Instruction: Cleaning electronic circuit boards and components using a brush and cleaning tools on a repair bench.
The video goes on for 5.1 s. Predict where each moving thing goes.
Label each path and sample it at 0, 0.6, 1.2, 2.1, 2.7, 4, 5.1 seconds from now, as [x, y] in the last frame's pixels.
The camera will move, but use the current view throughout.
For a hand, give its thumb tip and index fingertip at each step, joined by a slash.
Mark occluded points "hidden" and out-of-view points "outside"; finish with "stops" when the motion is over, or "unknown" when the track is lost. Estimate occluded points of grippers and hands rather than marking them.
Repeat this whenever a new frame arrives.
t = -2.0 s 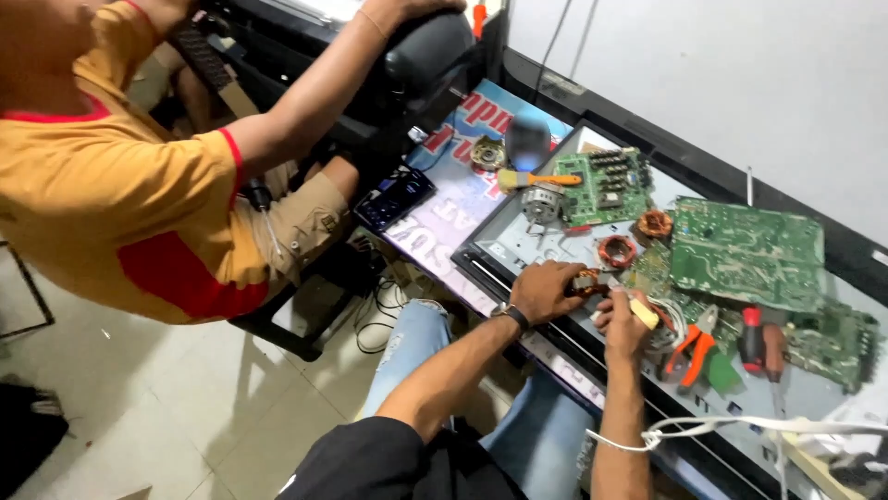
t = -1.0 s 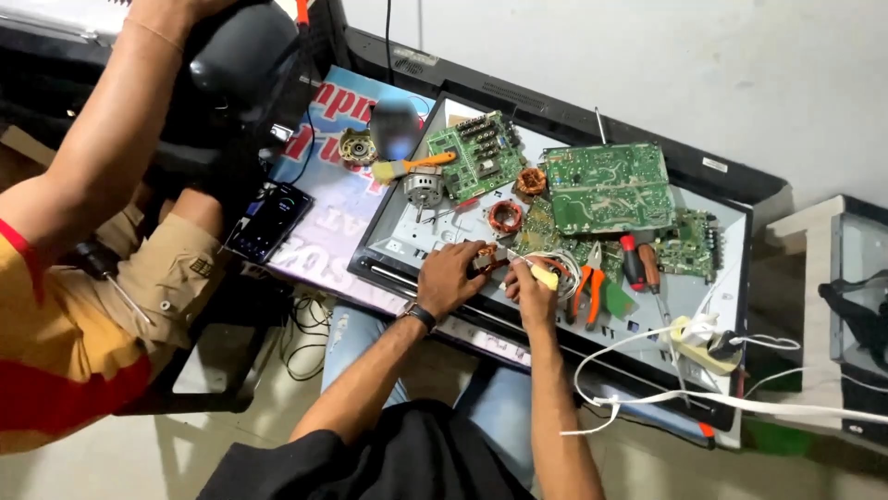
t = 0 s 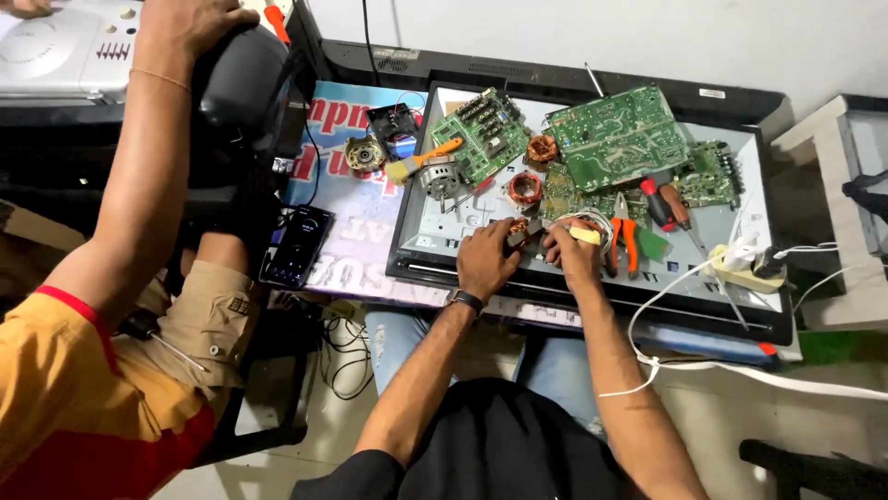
yellow-handled scraping knife: [577, 233] [570, 239] [561, 241] stops
right hand: [553, 228]/[550, 234] [544, 231]/[543, 246] [536, 237]/[535, 247] [540, 236]/[539, 245] [533, 240]/[535, 253] stops

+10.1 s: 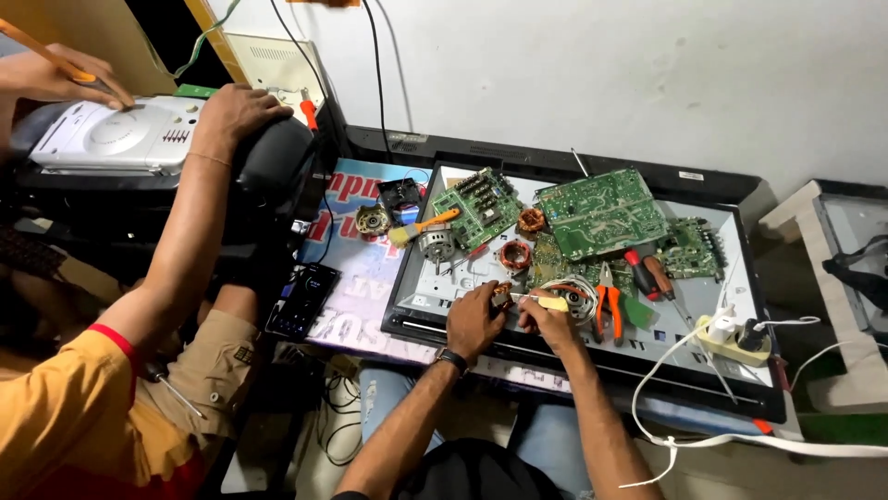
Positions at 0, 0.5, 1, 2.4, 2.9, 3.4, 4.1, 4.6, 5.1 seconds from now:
left hand: [501, 313]/[496, 282] [497, 290]/[488, 252] [542, 447]/[587, 392] [482, 449]/[476, 459] [484, 459]/[474, 459] [483, 441]/[474, 442] [463, 438]/[455, 455] [479, 449]/[471, 458] [477, 434]/[478, 436]
right hand: [518, 298]/[521, 310] [519, 298]/[519, 308] [527, 295]/[528, 307] [535, 294]/[530, 299] [538, 285]/[532, 292] [531, 279]/[527, 284] [526, 278]/[522, 283] [528, 286]/[523, 293] [524, 282]/[519, 290]

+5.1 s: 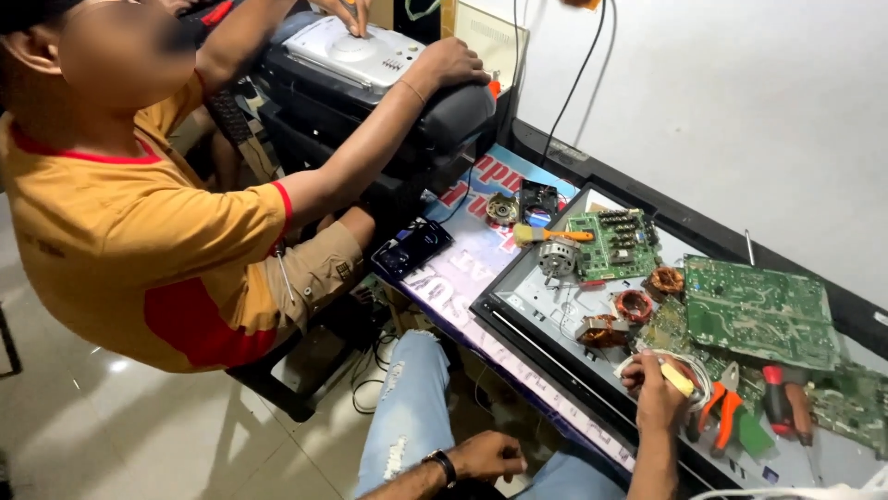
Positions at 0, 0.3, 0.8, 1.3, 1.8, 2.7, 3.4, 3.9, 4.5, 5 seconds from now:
yellow-handled scraping knife: [669, 372] [665, 384] [661, 383] [662, 376] [656, 376] [657, 369] [653, 389] stops
small motor stator with copper windings: [604, 332] [604, 332] [609, 347] [608, 351] [608, 352] [602, 345] [614, 355] stops
left hand: [521, 467]/[519, 471] [575, 402]/[576, 404] [605, 362]/[610, 331] [604, 367]/[607, 339] [603, 368]/[609, 339] [604, 365]/[612, 335] [609, 370]/[613, 338] stops
right hand: [650, 352]/[639, 357] [642, 367]/[637, 378] [638, 366]/[630, 375] [635, 359]/[628, 365] [631, 363]/[622, 371] [636, 353]/[627, 368] [643, 369]/[638, 374] [642, 367]/[634, 379] stops

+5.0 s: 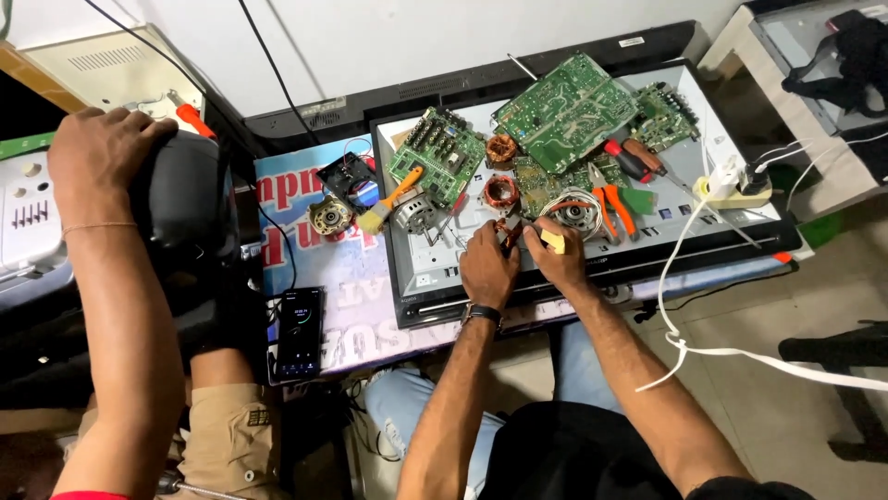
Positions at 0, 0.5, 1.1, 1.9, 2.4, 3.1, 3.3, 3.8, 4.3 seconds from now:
yellow-handled scraping knife: [548, 237] [547, 236] [543, 238] [538, 240] [538, 241] [545, 220] stops
right hand: [530, 225]/[535, 243] [530, 224]/[533, 240] [527, 226]/[530, 240] [522, 230]/[526, 244] [521, 231]/[527, 245] [521, 220]/[520, 235] stops

